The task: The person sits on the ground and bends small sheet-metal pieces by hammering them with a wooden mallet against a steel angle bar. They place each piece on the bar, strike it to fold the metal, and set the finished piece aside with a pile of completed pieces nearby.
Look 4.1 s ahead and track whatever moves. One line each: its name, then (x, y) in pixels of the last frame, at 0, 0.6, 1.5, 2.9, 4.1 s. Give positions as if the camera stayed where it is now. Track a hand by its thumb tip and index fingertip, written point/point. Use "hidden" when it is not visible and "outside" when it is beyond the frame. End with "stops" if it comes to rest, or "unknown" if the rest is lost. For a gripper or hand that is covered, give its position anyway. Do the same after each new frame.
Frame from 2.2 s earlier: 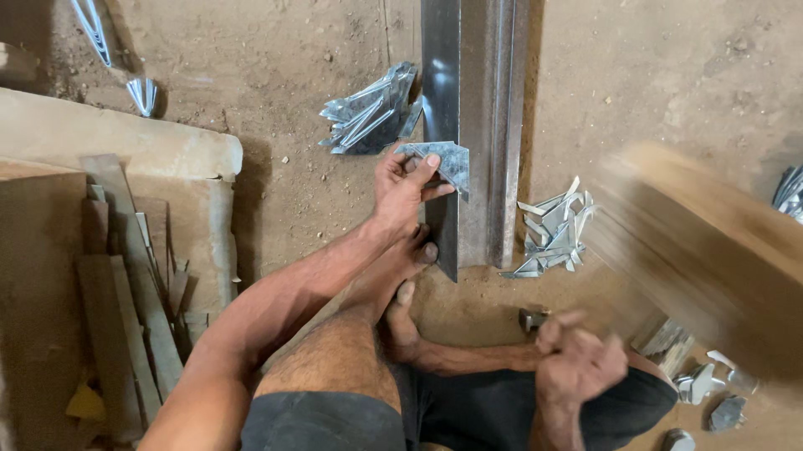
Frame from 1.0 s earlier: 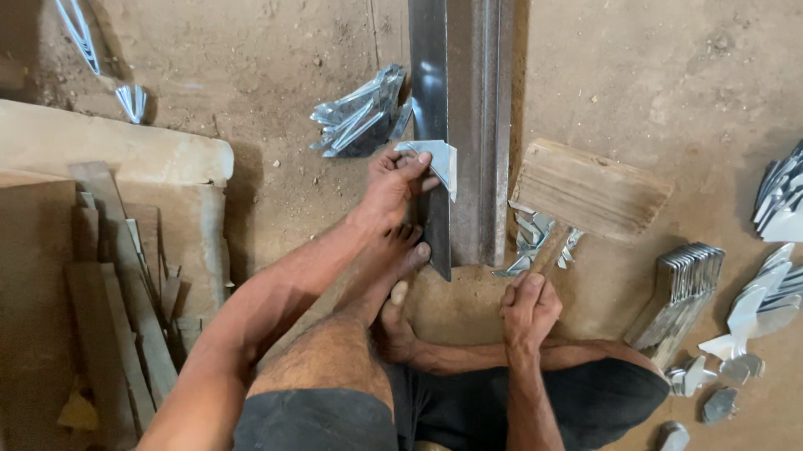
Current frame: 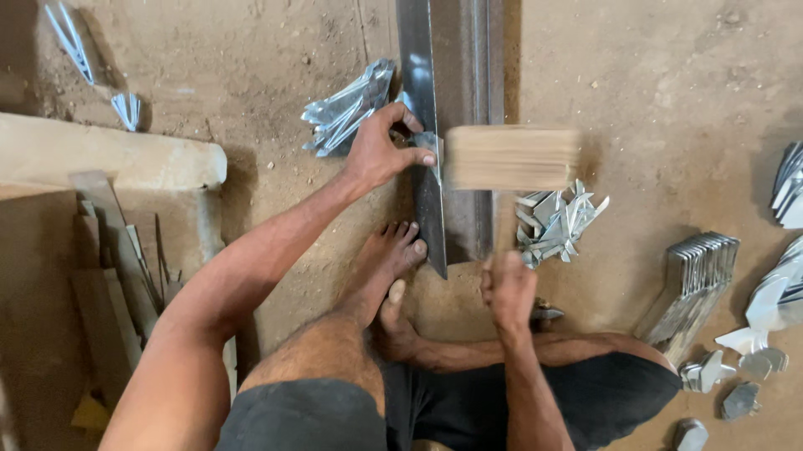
wooden mallet: (511, 165) (592, 186) (592, 196) (516, 194) (639, 266)
angular sheet-metal piece: (429, 153) (497, 158) (486, 164) hidden hidden
left hand: (431, 164)/(412, 134) (465, 164)/(484, 148) (453, 205)/(459, 192) (362, 147)/(363, 128) (429, 190)/(437, 171)
right hand: (527, 255)/(497, 269) (541, 261)/(528, 269) (538, 277)/(546, 264) (494, 276)/(494, 277) (533, 291)/(527, 285)

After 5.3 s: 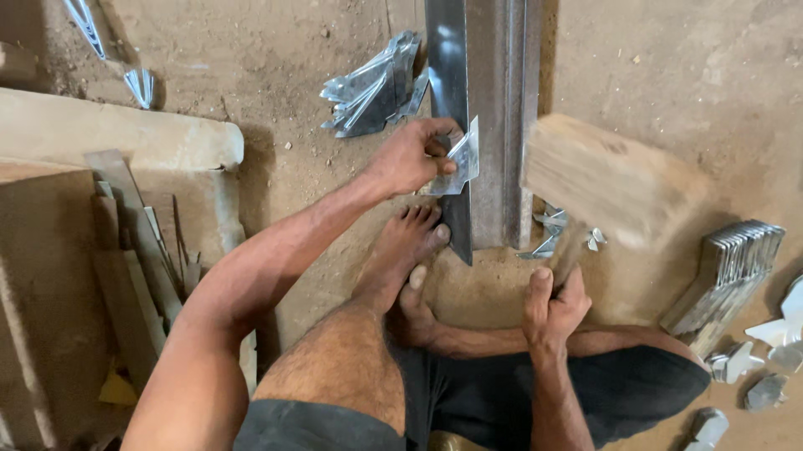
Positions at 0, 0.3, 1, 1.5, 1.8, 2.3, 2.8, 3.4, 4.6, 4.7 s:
wooden mallet: (609, 190) (725, 277) (640, 157) (760, 214) (648, 167) (624, 200) (585, 145) (565, 158) (562, 185) (561, 187)
angular sheet-metal piece: (459, 163) (460, 163) (459, 155) (457, 154) (454, 159) (507, 141) (499, 129) (497, 127) (449, 136) (452, 136)
left hand: (453, 168)/(459, 143) (452, 170)/(458, 147) (448, 164)/(445, 149) (457, 162)/(442, 147) (456, 158)/(439, 153) (483, 163)/(484, 148) (488, 112)/(484, 93) (492, 107)/(490, 97) (444, 135)/(442, 132) (440, 134)/(441, 132)
right hand: (547, 263)/(543, 272) (620, 330)/(593, 320) (564, 260)/(539, 268) (624, 291)/(574, 279) (563, 254)/(529, 263) (561, 275)/(558, 286) (552, 256)/(573, 233) (541, 259)/(560, 240) (537, 255)/(569, 242) (547, 259)/(569, 258)

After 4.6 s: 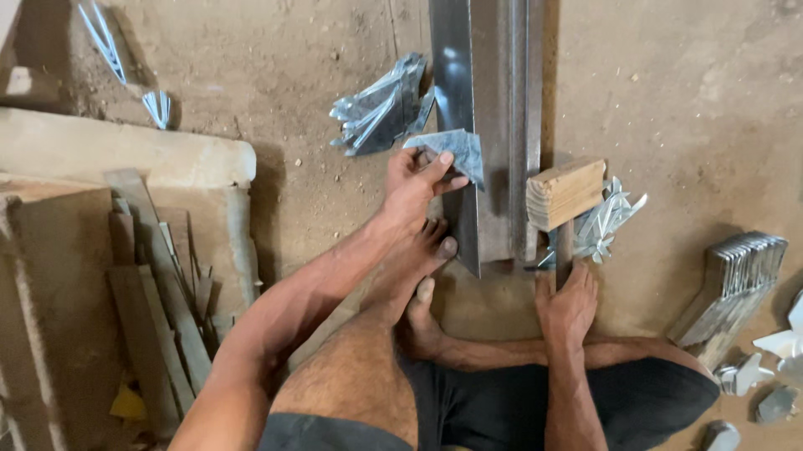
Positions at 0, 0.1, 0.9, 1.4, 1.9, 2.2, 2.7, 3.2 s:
wooden mallet: (565, 198) (564, 200) (557, 200) (711, 245) (777, 292) (678, 178) (640, 186) (767, 311)
left hand: (449, 151)/(447, 148) (445, 150)/(446, 148) (450, 148)/(446, 152) (450, 147)/(446, 151) (451, 147)/(447, 152) (452, 145)/(447, 148) (451, 138)/(442, 136) (468, 159)/(449, 132)
right hand: (542, 268)/(573, 254) (552, 271)/(574, 270) (536, 275)/(556, 278) (593, 317)/(577, 307) (622, 328)/(592, 308) (586, 265)/(562, 286) (583, 270)/(559, 279) (610, 314)/(565, 300)

